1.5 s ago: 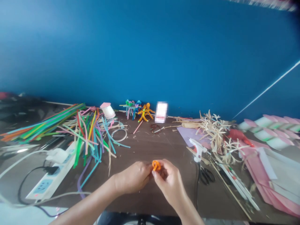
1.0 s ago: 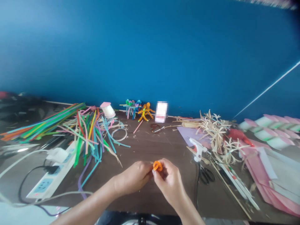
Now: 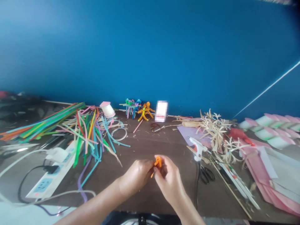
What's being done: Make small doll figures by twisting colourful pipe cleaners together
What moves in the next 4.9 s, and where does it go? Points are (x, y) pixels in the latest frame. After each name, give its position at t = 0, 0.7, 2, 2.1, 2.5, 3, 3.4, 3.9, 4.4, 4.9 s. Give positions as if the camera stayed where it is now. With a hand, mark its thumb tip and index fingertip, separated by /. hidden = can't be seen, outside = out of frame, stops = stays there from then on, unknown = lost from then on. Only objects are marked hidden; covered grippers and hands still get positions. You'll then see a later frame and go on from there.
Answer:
orange pipe cleaner bundle: (157, 164) (158, 164) (157, 164) (157, 164) (154, 171) (152, 177) (155, 167) (157, 167) stops
left hand: (152, 168)/(154, 173) (152, 168)/(155, 174) (153, 168)/(159, 170) (153, 168)/(159, 170) (158, 168)/(160, 174) (158, 174)/(159, 185) (158, 166)/(161, 170) (160, 165)/(161, 175) (160, 169)/(163, 176) (160, 169)/(159, 175)
right hand: (157, 168)/(155, 158) (158, 169)/(154, 162) (159, 167)/(154, 159) (159, 167)/(153, 159) (156, 168)/(155, 154) (154, 175)/(152, 165) (157, 162)/(156, 157) (157, 164)/(156, 156) (156, 168)/(155, 157) (159, 166)/(163, 168)

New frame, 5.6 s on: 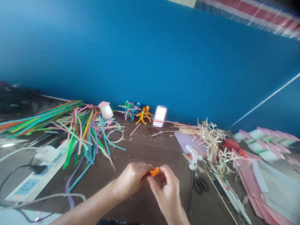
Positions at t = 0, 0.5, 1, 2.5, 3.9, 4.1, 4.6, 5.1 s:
left hand: (151, 175)/(156, 173) (152, 174)/(155, 176) (153, 172)/(155, 176) (152, 172)/(150, 174) (154, 175)/(155, 175) (155, 175)/(155, 177) (155, 172)/(154, 175) (154, 171)/(154, 179)
right hand: (151, 177)/(155, 178) (153, 176)/(154, 179) (154, 178)/(155, 172) (148, 175)/(145, 181) (149, 175)/(147, 183) (149, 175)/(148, 184) (156, 174)/(155, 176) (158, 175)/(156, 180)

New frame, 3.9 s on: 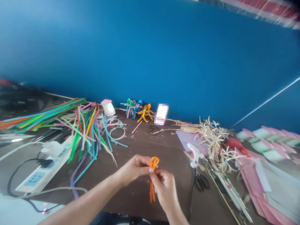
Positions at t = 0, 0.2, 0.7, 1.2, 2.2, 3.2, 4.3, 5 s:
orange pipe cleaner bundle: (153, 172) (153, 171) (153, 169) (156, 166) (150, 159) (150, 165) (150, 171) (151, 165)
left hand: (155, 171)/(156, 171) (156, 171)/(156, 173) (156, 168)/(155, 172) (155, 168)/(155, 175) (153, 161)/(153, 164) (150, 164)/(152, 168) (150, 171)/(151, 177) (149, 166)/(152, 169)
right hand: (150, 171)/(149, 178) (150, 171)/(149, 179) (157, 170)/(156, 172) (159, 171)/(157, 176) (151, 170)/(147, 172) (152, 170)/(148, 167) (155, 177)/(153, 174) (153, 173)/(149, 173)

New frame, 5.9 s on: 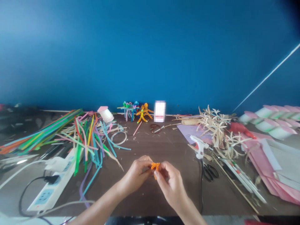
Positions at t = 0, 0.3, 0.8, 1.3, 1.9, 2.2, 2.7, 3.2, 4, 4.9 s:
orange pipe cleaner bundle: (155, 166) (155, 165) (156, 168) (153, 179) (152, 183) (156, 180) (156, 178) (156, 172) (157, 168) (158, 169)
left hand: (157, 169)/(156, 174) (156, 167)/(156, 172) (154, 168)/(156, 162) (155, 166)/(160, 167) (157, 166)/(156, 171) (155, 161)/(158, 163) (155, 159)/(153, 166) (159, 169)/(158, 157) (158, 178)/(162, 161) (157, 175)/(162, 173)
right hand: (157, 172)/(157, 175) (158, 171)/(158, 174) (160, 170)/(159, 172) (159, 171)/(158, 172) (158, 169)/(159, 173) (160, 164)/(160, 166) (162, 163)/(163, 166) (164, 164)/(164, 167) (160, 170)/(163, 174) (159, 174)/(157, 166)

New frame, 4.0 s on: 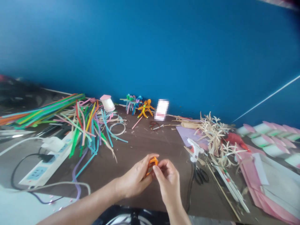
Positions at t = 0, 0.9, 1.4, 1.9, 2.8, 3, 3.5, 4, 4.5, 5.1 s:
orange pipe cleaner bundle: (153, 163) (153, 165) (155, 164) (155, 167) (158, 166) (157, 164) (158, 172) (152, 170) (150, 168) (149, 168)
left hand: (153, 174)/(158, 157) (152, 170)/(157, 169) (154, 173)/(157, 174) (154, 173)/(156, 179) (157, 168)/(160, 174) (156, 165)/(160, 171) (157, 175)/(158, 183) (154, 168)/(153, 176) (153, 165)/(150, 174) (153, 164)/(149, 173)
right hand: (155, 166)/(157, 170) (154, 170)/(153, 161) (155, 168)/(155, 162) (152, 172)/(149, 164) (156, 169)/(156, 161) (155, 171)/(155, 159) (154, 177)/(155, 168) (155, 171)/(155, 160) (159, 167)/(154, 156) (158, 166)/(153, 156)

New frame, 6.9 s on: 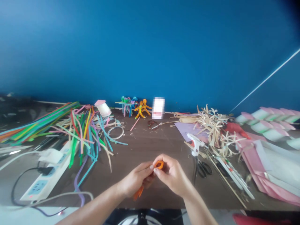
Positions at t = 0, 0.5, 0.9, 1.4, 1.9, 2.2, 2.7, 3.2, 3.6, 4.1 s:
orange pipe cleaner bundle: (155, 169) (155, 168) (150, 168) (151, 172) (154, 171) (154, 171) (150, 172) (142, 159) (145, 156) (144, 154)
left hand: (156, 165)/(155, 173) (158, 167)/(157, 178) (154, 162)/(153, 170) (155, 168)/(154, 176) (157, 168)/(152, 177) (158, 168)/(154, 172) (156, 169)/(153, 170) (146, 155)/(143, 155) (147, 149)/(145, 150) (146, 147)/(145, 147)
right hand: (156, 169)/(154, 168) (156, 167)/(155, 166) (154, 167)/(153, 159) (155, 173)/(153, 168) (162, 171)/(158, 171) (162, 171)/(157, 171) (160, 171)/(154, 169) (173, 142)/(172, 142) (172, 144)/(170, 143) (162, 147)/(160, 148)

